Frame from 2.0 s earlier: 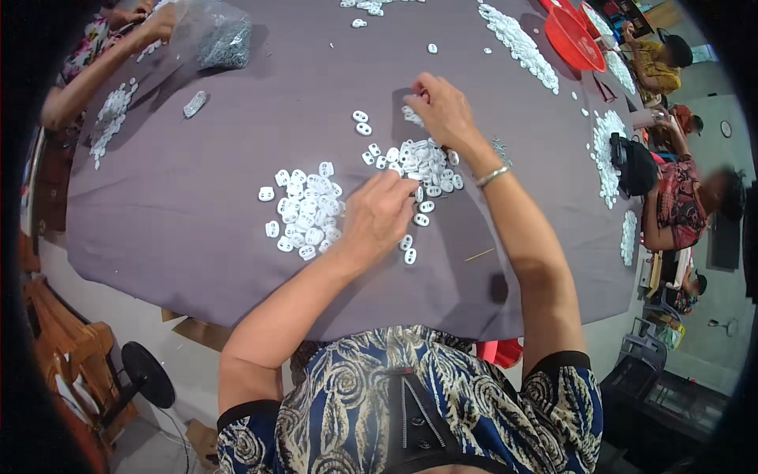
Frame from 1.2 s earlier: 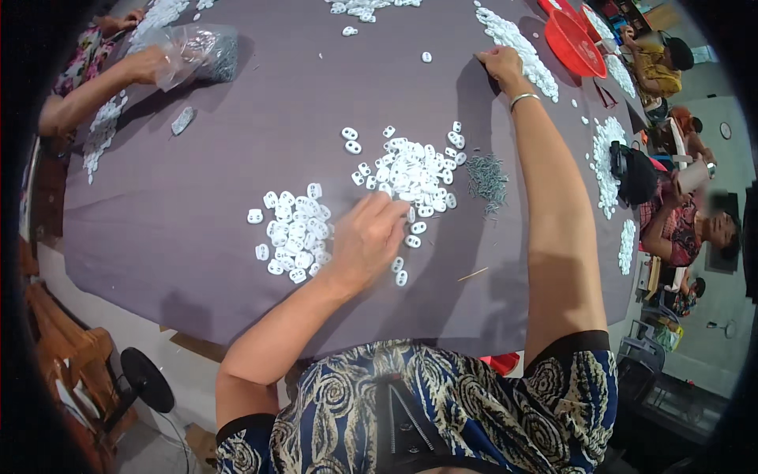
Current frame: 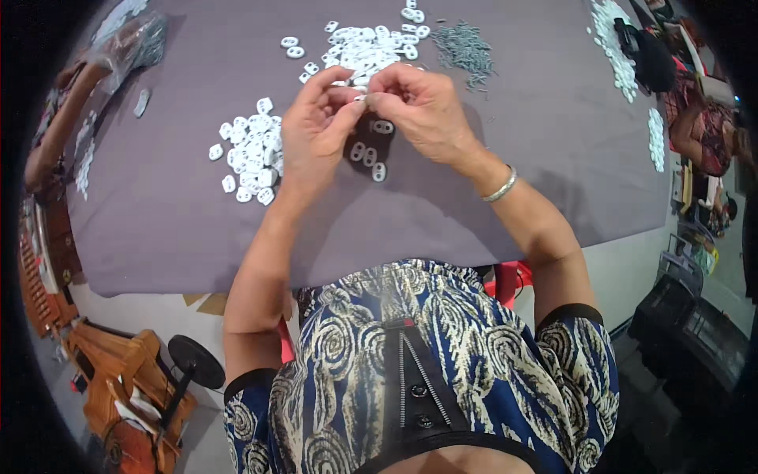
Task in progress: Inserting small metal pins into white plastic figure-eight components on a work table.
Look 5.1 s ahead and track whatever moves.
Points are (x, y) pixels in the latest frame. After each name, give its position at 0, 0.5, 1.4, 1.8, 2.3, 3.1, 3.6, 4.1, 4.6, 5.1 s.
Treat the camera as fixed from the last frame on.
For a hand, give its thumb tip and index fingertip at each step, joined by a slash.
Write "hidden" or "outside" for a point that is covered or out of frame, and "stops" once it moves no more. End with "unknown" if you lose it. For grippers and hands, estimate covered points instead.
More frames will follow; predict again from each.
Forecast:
small white plastic insert: (361, 97) (328, 89) (368, 110) stops
left hand: (360, 103)/(353, 71) (337, 91)/(326, 65) (380, 112)/(368, 79) (380, 111)/(365, 77) (376, 109)/(351, 74) (374, 119)/(358, 82) (375, 112)/(356, 75) stops
right hand: (375, 96)/(373, 95) (429, 98)/(429, 93) (385, 91)/(381, 92) (384, 94)/(378, 92) (384, 95)/(377, 90) (382, 100)/(385, 98) (388, 85)/(378, 89) (387, 95)/(384, 98) stops

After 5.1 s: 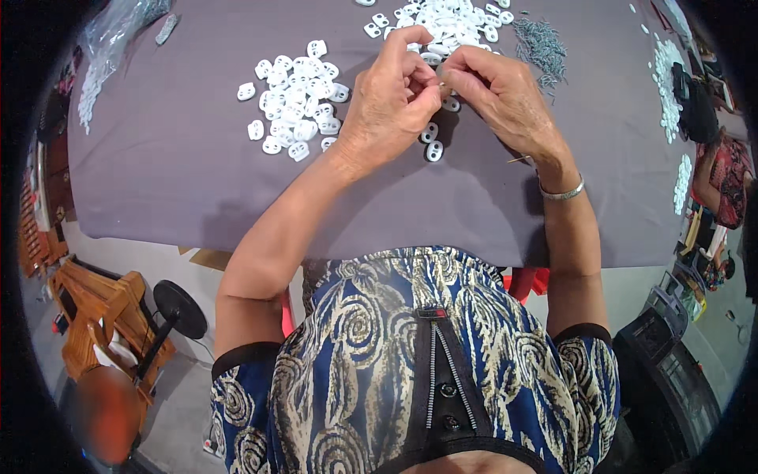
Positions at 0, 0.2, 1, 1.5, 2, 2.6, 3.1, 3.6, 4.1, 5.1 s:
small white plastic insert: (444, 88) (446, 88) (424, 69) (423, 67) (422, 70) (423, 69) (453, 101) (455, 111) (456, 110) hidden
white oval two-hole plastic shell: (451, 104) (451, 104) (451, 104) (451, 104) (446, 104) (466, 96) (476, 83) (464, 89) (459, 93) (457, 98)
left hand: (435, 88)/(428, 42) (437, 89)/(431, 44) (423, 75)/(419, 35) (423, 72)/(420, 36) (420, 74)/(420, 38) (420, 74)/(418, 39) (446, 104)/(453, 57) (442, 112)/(456, 62) (444, 113)/(459, 62) (448, 100)/(454, 54)
right hand: (452, 76)/(456, 76) (471, 57)/(462, 72) (485, 83)/(483, 76) (468, 100)/(468, 91) (452, 109)/(458, 94) (467, 102)/(466, 85) (484, 85)/(472, 74) (473, 87)/(460, 77) (470, 89)/(458, 81) (451, 113)/(456, 92)

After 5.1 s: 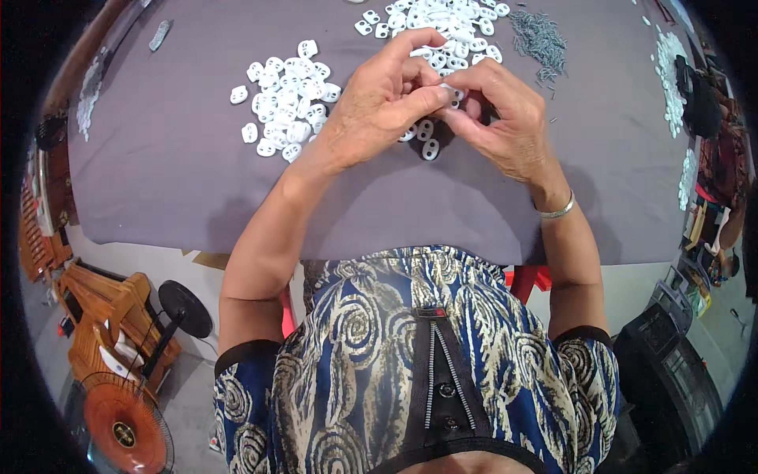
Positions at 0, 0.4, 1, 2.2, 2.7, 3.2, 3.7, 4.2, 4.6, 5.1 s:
white oval two-hole plastic shell: (451, 95) (452, 98) (452, 110) hidden (457, 116) (458, 135) (449, 133) (450, 130) (451, 126) (452, 122)
left hand: (443, 96)/(449, 49) (444, 96)/(449, 50) (443, 92)/(457, 48) (444, 103)/(435, 102) (456, 118)/(444, 134) (449, 126)/(435, 144) (440, 118)/(430, 145) (497, 141)/(498, 118) (482, 96)/(494, 102) (462, 117)/(449, 98)
right hand: (447, 110)/(451, 88) (435, 115)/(450, 89) (424, 131)/(453, 111) (446, 115)/(461, 112) (456, 123)/(471, 116) (440, 140)/(462, 130) (428, 141)/(453, 126) (437, 171)/(439, 148) (443, 153)/(439, 131) (436, 140)/(445, 123)

